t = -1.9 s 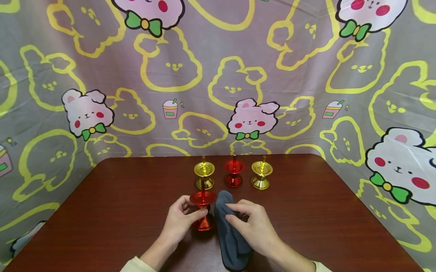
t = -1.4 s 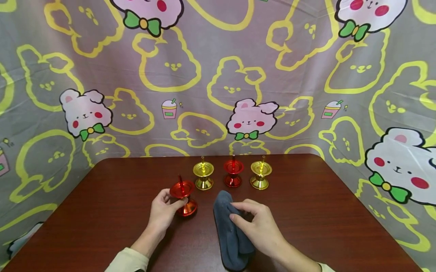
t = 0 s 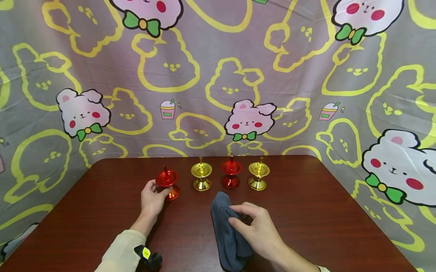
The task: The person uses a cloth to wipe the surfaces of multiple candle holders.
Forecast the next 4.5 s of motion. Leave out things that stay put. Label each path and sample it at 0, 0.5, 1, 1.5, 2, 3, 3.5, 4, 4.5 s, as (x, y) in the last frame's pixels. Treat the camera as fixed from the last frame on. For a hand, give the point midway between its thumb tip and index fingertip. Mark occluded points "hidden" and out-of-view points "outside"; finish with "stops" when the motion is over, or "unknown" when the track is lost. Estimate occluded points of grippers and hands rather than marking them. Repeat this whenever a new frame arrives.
gold metallic candle holder: (202, 176) (202, 176) (202, 176) (202, 176) (203, 176) (200, 203) (203, 224) (206, 229) (211, 226)
left hand: (166, 186) (168, 194) (195, 188) (201, 178) (201, 176) (199, 200) (204, 219) (207, 224) (213, 222)

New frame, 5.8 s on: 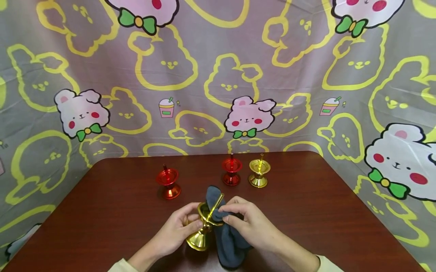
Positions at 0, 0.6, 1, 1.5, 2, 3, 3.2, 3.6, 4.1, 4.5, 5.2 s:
gold metallic candle holder: (206, 223) (208, 217) (210, 213) (206, 223) (204, 223) (209, 226) (208, 226) (208, 226) (211, 220) (212, 221) (207, 226)
left hand: (207, 218) (213, 219) (212, 211) (206, 216) (208, 219) (207, 224) (207, 226) (207, 228) (214, 221) (211, 217) (209, 222)

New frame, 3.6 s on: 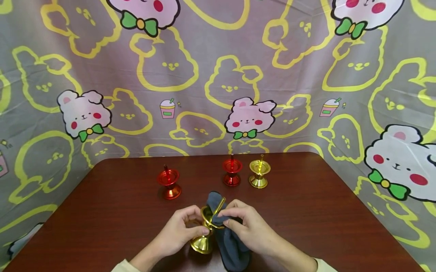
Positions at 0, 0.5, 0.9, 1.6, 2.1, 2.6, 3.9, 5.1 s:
gold metallic candle holder: (208, 225) (211, 219) (212, 221) (208, 226) (208, 223) (207, 225) (205, 229) (210, 245)
dark blue-gray cloth: (229, 233) (229, 232) (231, 231) (230, 234) (229, 235) (229, 235) (223, 228) (218, 224)
left hand: (207, 228) (214, 220) (211, 216) (209, 222) (211, 222) (211, 221) (210, 229) (213, 243)
right hand: (219, 220) (219, 216) (223, 215) (218, 222) (216, 221) (217, 222) (216, 230) (220, 234)

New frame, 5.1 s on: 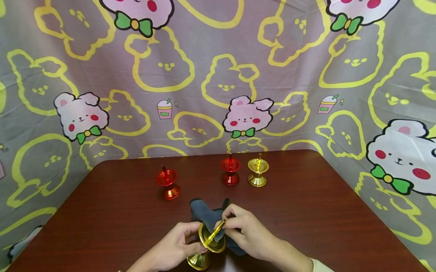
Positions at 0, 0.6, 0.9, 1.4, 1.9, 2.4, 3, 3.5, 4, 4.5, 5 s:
gold metallic candle holder: (208, 245) (208, 248) (209, 239) (206, 231) (206, 227) (205, 222) (207, 217) stops
dark blue-gray cloth: (216, 224) (212, 225) (216, 225) (220, 232) (221, 236) (228, 231) stops
left hand: (212, 243) (211, 245) (214, 233) (212, 227) (211, 223) (207, 216) (206, 213) (207, 214) (207, 216) (208, 215) (211, 219)
right hand: (218, 233) (216, 234) (218, 226) (218, 226) (216, 225) (224, 208) (223, 206) (218, 214) stops

